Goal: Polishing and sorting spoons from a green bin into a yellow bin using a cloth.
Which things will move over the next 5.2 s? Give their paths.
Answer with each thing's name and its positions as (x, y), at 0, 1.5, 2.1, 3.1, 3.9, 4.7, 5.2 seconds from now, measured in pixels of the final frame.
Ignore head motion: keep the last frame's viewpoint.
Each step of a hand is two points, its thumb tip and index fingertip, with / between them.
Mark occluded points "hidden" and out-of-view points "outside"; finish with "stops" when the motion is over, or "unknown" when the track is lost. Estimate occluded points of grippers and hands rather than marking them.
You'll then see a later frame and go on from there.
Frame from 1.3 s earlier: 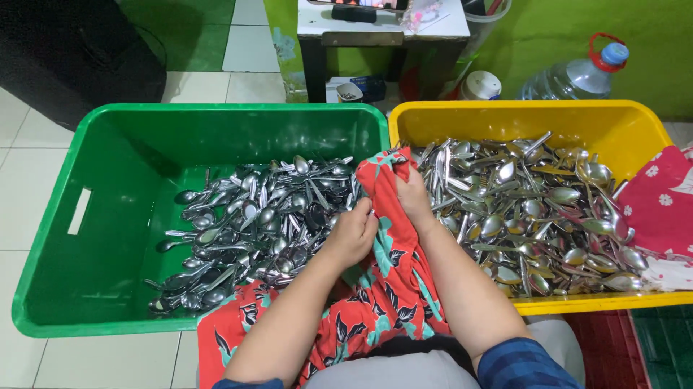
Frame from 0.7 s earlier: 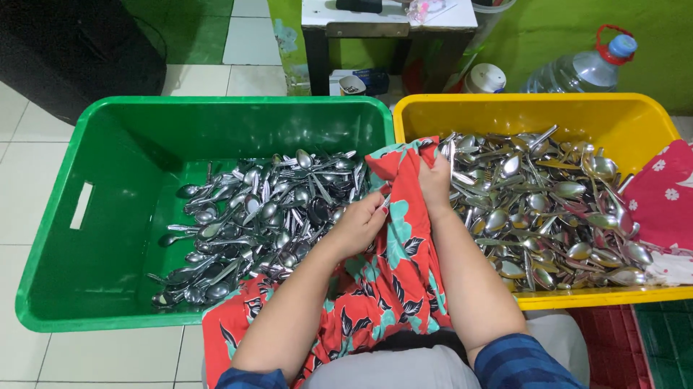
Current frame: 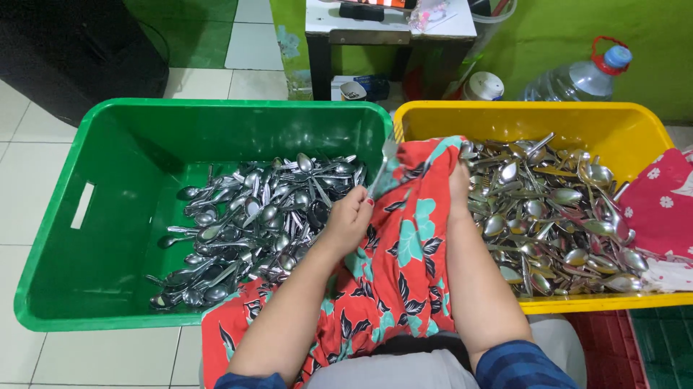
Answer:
red floral cloth: (401, 259) (389, 277) (391, 274) (389, 273) (403, 242) (383, 272) (377, 263)
metal fork: (384, 162) (398, 152) (418, 160) (434, 139) hidden hidden hidden
left hand: (369, 204)/(371, 211) (373, 203)/(373, 208) (378, 204)/(380, 200) (370, 192)/(362, 192) (372, 191)/(361, 185) (361, 211)/(366, 163) (316, 178)/(318, 170)
right hand: (448, 152)/(438, 153) (386, 183)/(386, 171) (412, 165)/(414, 158) (420, 158)/(421, 145) (512, 151)/(470, 119) (389, 195)/(397, 187) (424, 194)/(396, 176)

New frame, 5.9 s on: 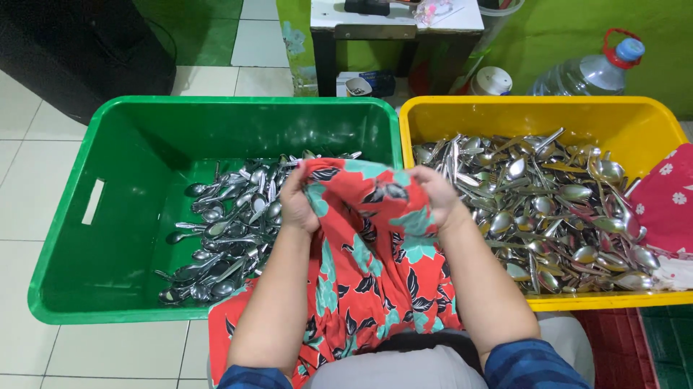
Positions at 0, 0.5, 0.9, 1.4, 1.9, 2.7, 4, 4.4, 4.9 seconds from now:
red floral cloth: (377, 259) (375, 274) (372, 275) (376, 253) (454, 224) (409, 269) (403, 266) stops
metal spoon: hidden hidden hidden hidden hidden hidden hidden (355, 237) (355, 191)
left hand: (302, 162)/(316, 168) (348, 203)/(360, 203) (358, 196)/(354, 200) (359, 192)/(351, 167) (433, 285)/(438, 263) (349, 215)/(331, 197) (343, 256)/(333, 248) (341, 218)/(338, 212) (341, 181)/(334, 180)
right hand: (408, 171)/(397, 180) (394, 216)/(376, 208) (362, 231)/(357, 216) (429, 189)/(405, 169) (597, 151)/(538, 141) (442, 139)/(439, 151) (424, 147)/(427, 148) stops

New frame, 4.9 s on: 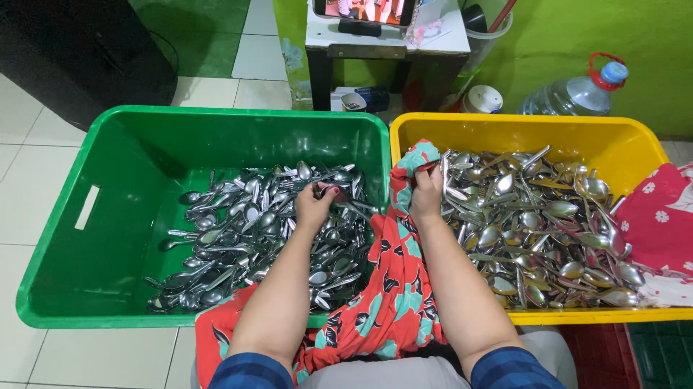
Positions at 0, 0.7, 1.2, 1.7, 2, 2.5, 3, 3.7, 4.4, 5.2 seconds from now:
metal spoon: (349, 202) (319, 201) (364, 190) (379, 197) (382, 198) (381, 176) (386, 182) (393, 190) stops
metal spoon: (334, 194) (322, 207) (345, 194) (362, 207) (366, 210) (358, 203) (363, 205) (367, 205) (363, 204) (370, 209)
left hand: (335, 192)/(329, 191) (308, 175)/(318, 181) (367, 202)/(357, 189) (379, 211)/(377, 207) (380, 209)/(380, 215) (370, 199)/(373, 204) (376, 204)/(376, 209) (378, 207)/(377, 213) (373, 202)/(374, 209) (379, 210)/(379, 216)
right hand: (416, 161)/(417, 160) (415, 159)/(422, 160) (373, 183)/(386, 159) (395, 164)/(395, 175) (405, 169)/(399, 177) (378, 181)/(381, 178) (385, 180)/(391, 175) (410, 162)/(422, 160) (383, 188)/(388, 176) (425, 163)/(425, 167)

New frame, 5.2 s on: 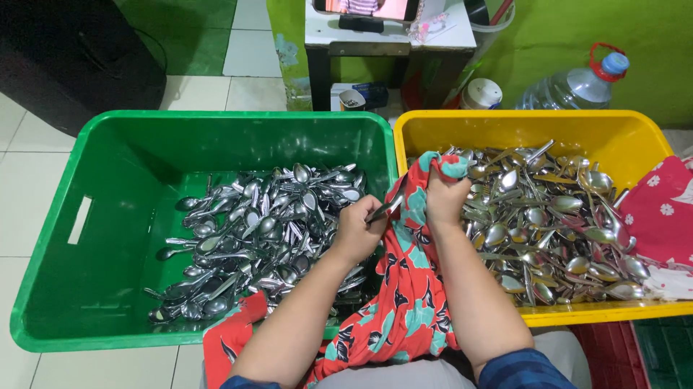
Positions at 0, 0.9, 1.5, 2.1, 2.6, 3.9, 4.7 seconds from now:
metal spoon: (397, 194) (397, 198) (392, 178) (415, 167) (418, 169) hidden hidden
metal spoon: (376, 213) (376, 212) (371, 211) (362, 206) (362, 205) (364, 206) hidden
left hand: (385, 214)/(385, 220) (386, 212)/(387, 218) (376, 208)/(377, 212) (382, 206)/(381, 204) (395, 210)/(384, 203) (359, 223)/(354, 189) (372, 200)/(374, 215)
right hand: (430, 164)/(430, 168) (423, 160)/(430, 162) (408, 174)/(406, 173) (424, 173)/(422, 175) (424, 173)/(426, 177) (398, 187)/(402, 176) (385, 195)/(387, 176)

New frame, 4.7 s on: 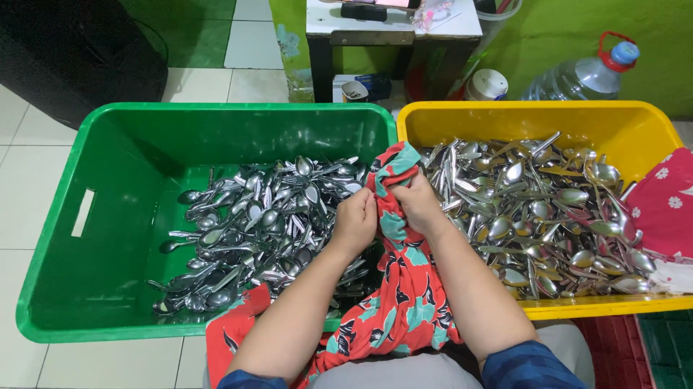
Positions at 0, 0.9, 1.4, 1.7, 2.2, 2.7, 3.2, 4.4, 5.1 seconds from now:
metal spoon: hidden (390, 197) (391, 176) (393, 181) (397, 190) (391, 176) (394, 180) (418, 169) (416, 162)
left hand: (373, 196)/(374, 211) (386, 203)/(389, 219) (373, 197)/(376, 213) (382, 203)/(382, 221) (384, 202)/(384, 220) (375, 199)/(377, 219) (379, 199)/(377, 216) (384, 203)/(385, 208) (382, 201)/(375, 205)
right hand: (386, 191)/(388, 172) (421, 161)/(423, 167) (386, 190)/(400, 189) (396, 175)/(411, 178) (424, 162)/(436, 166) (406, 169)/(405, 180) (416, 167)/(418, 173) (424, 174)/(436, 181) (393, 196)/(405, 200)

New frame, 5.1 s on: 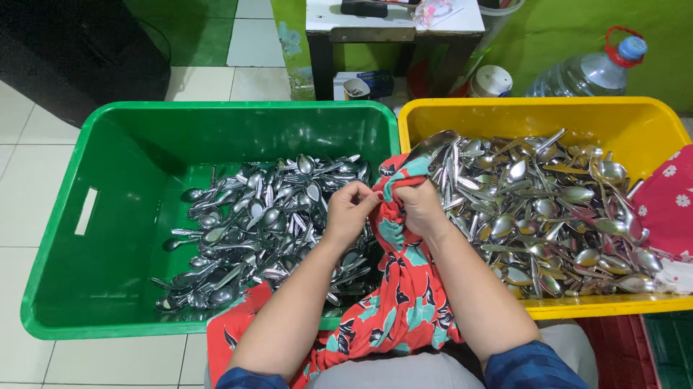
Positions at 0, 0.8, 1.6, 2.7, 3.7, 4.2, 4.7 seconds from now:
metal spoon: hidden hidden hidden (373, 157) (386, 195) (386, 197) (398, 184)
left hand: (383, 197)/(375, 201) (331, 229)/(310, 216) (317, 221)/(312, 227) (360, 193)/(364, 202) (383, 212)/(374, 230) stops
right hand: (393, 192)/(406, 196) (420, 162)/(428, 158) (409, 167)/(414, 159) (414, 156)/(412, 164) (414, 162)/(406, 165) (396, 165)/(407, 153) (435, 159)/(432, 157)

